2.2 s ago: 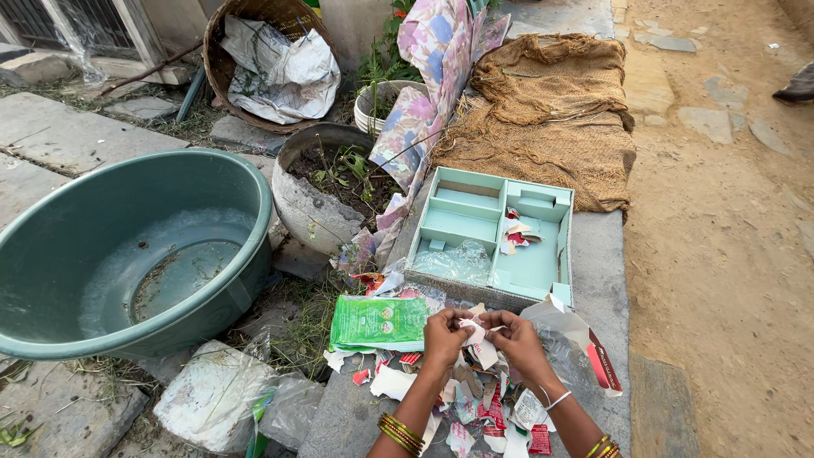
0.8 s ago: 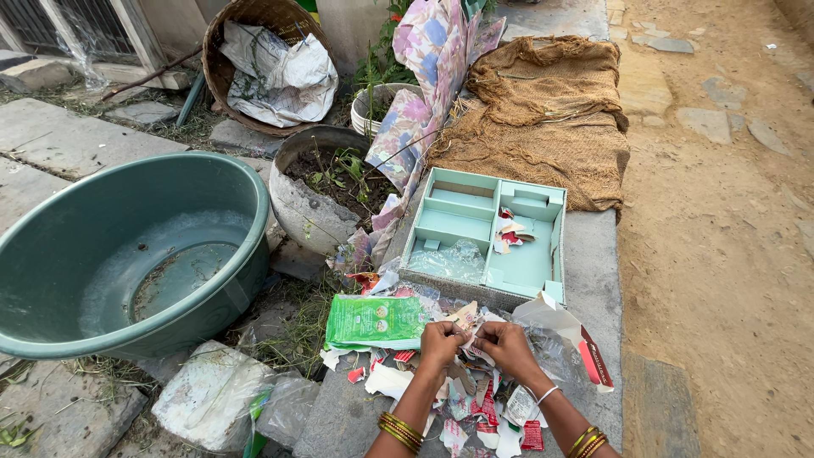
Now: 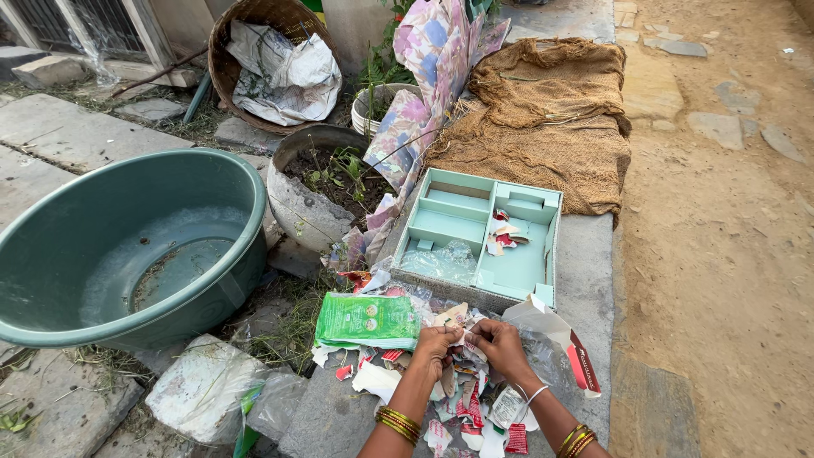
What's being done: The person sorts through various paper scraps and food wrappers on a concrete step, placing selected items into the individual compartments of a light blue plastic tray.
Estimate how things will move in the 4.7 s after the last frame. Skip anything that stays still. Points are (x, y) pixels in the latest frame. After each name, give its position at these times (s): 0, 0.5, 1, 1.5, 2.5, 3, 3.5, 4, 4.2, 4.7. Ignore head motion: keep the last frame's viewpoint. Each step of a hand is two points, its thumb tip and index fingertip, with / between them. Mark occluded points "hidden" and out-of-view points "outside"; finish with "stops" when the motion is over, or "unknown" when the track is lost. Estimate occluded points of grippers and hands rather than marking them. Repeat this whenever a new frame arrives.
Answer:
pale pink paper scrap: (464, 335) (468, 333) (470, 333) (469, 334) (455, 312) (453, 303) (465, 270) (472, 256) stops
left hand: (462, 330)/(461, 333) (461, 331)/(460, 332) (450, 326)/(450, 329) (467, 331)/(465, 331) (459, 308)/(455, 306) (453, 300)/(450, 299) (474, 268)/(469, 261) (480, 254)/(474, 250) stops
right hand: (468, 339)/(475, 341) (470, 334)/(467, 335) (476, 332)/(468, 329) (477, 331)/(475, 324) (467, 317)/(470, 314) (462, 310)/(466, 310) (496, 264)/(495, 263) (524, 214)/(527, 213) (519, 217)/(523, 215) (515, 216)/(514, 217)

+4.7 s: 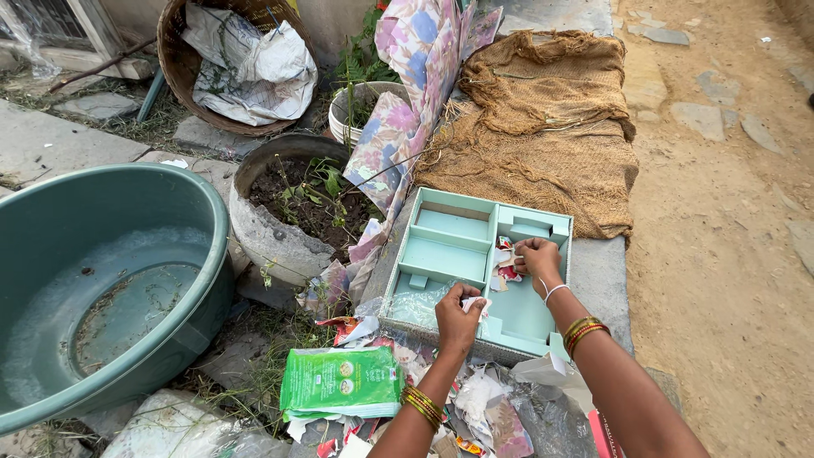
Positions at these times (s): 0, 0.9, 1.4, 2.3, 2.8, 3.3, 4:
right hand: (519, 246)/(518, 247) (488, 295)/(489, 297) (492, 298)/(493, 293) (491, 300)/(493, 296) (529, 251)/(531, 250) (524, 251)/(523, 253) (487, 295)/(485, 288)

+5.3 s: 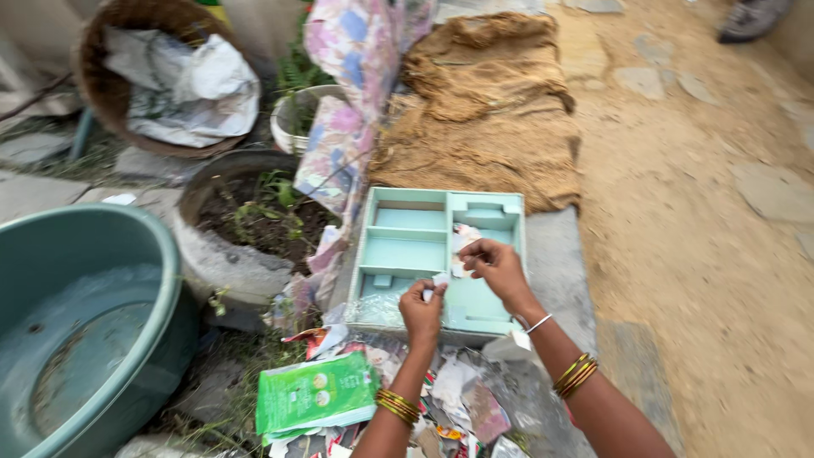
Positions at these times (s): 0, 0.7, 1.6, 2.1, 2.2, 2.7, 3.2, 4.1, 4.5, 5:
pale pink paper scrap: (438, 281) (563, 351) (443, 301) (425, 283) (425, 284) (434, 286) (434, 287) (429, 295) stops
left hand: (446, 284)/(441, 290) (571, 356)/(562, 352) (444, 296)/(447, 305) (416, 281)/(428, 287) (418, 285)/(426, 286) (433, 287)/(424, 277) stops
right hand: (468, 260)/(463, 254) (573, 354)/(570, 349) (501, 298)/(499, 296) (473, 248)/(474, 244) (471, 248)/(473, 244) (465, 255)/(461, 251) (443, 287)/(439, 279) (461, 236)/(465, 234) (467, 236)/(462, 229) (466, 245)/(456, 240)

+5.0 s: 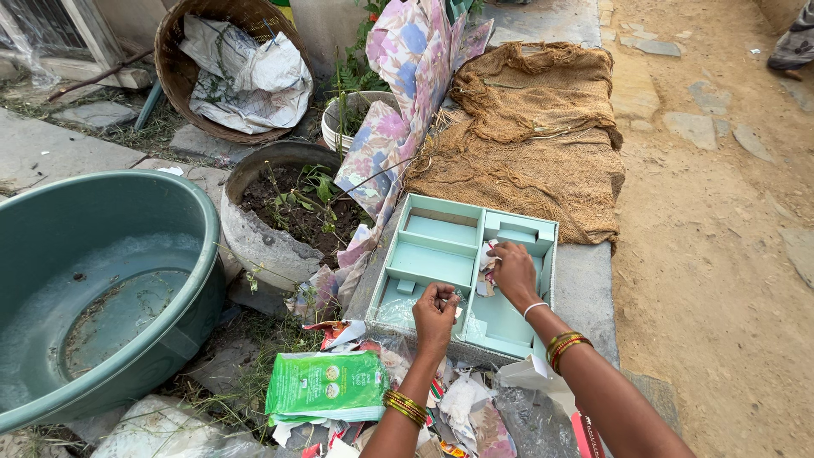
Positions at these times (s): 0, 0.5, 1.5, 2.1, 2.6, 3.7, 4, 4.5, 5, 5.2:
clear crumpled plastic wrapper: (396, 312) (396, 312) (396, 312) (396, 312) (396, 312) (396, 312) (396, 312) (414, 365) (418, 388) (420, 393)
left hand: (459, 297)/(455, 291) (445, 294)/(447, 285) (455, 289)/(456, 287) (456, 290)/(458, 288) (454, 296)/(458, 294) (457, 300)/(460, 296) (459, 304)/(463, 302) (464, 349)/(467, 344) (448, 416)/(452, 411) (442, 424)/(448, 417)
right hand: (498, 262)/(488, 256) (462, 301)/(458, 296) (505, 255)/(506, 251) (512, 260)/(505, 249) (517, 272)/(528, 253) outside outside outside (513, 423)/(506, 429) (503, 440)/(500, 431)

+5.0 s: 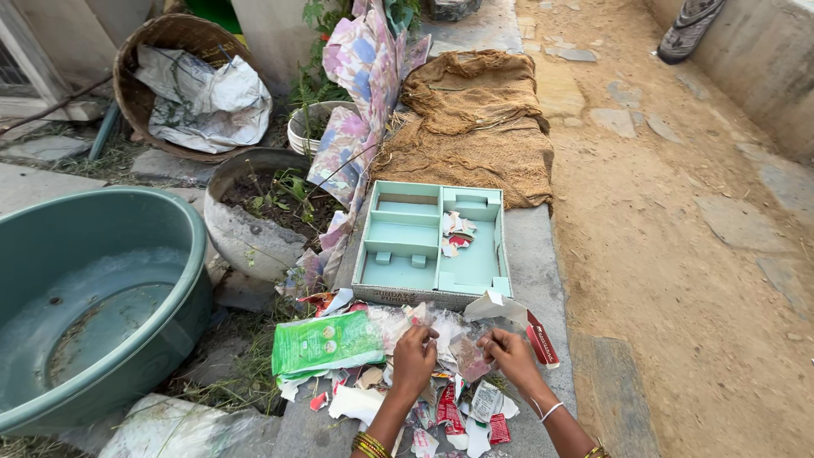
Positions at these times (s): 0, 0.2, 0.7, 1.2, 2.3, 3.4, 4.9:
clear crumpled plastic wrapper: (404, 328) (407, 330) (444, 345) (436, 349) (439, 324) (439, 324) hidden
small red and white wrapper: (499, 430) (499, 430) (499, 430) (499, 430) (503, 393) (508, 346) (474, 211)
left hand: (432, 343)/(435, 338) (427, 349)/(432, 343) (470, 370)/(465, 359) (457, 375)/(457, 360) (491, 377)/(491, 365) (473, 342)/(471, 339) (464, 272)/(449, 235)
right hand: (485, 342)/(480, 349) (479, 360)/(476, 354) (493, 417)/(472, 372) (504, 385)/(503, 381) (501, 401)/(495, 375) (509, 347)/(507, 335) (472, 214)/(475, 212)

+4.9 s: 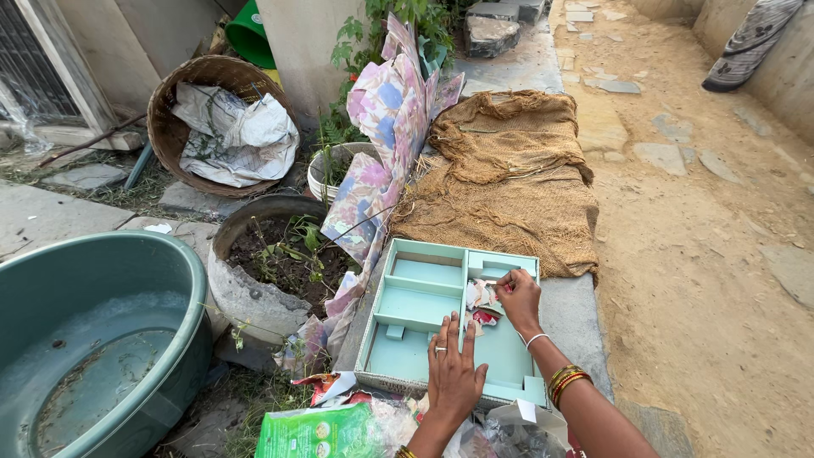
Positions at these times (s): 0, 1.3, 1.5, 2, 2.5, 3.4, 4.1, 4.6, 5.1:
small red and white wrapper: (500, 288) (483, 298) (479, 298) (476, 299) (483, 283) (477, 288) (479, 303) stops
left hand: (486, 367)/(469, 321) (482, 371)/(468, 329) (481, 371)/(467, 329) (479, 370)/(470, 330) (479, 367)/(472, 333) (481, 367)/(473, 336) (498, 454)/(497, 438) outside outside
right hand: (498, 286)/(502, 285) (497, 298)/(497, 290) (487, 302)/(484, 292) (483, 309)/(473, 297) (483, 285)/(493, 273) (490, 288)/(489, 278) (522, 455)/(514, 445) outside outside

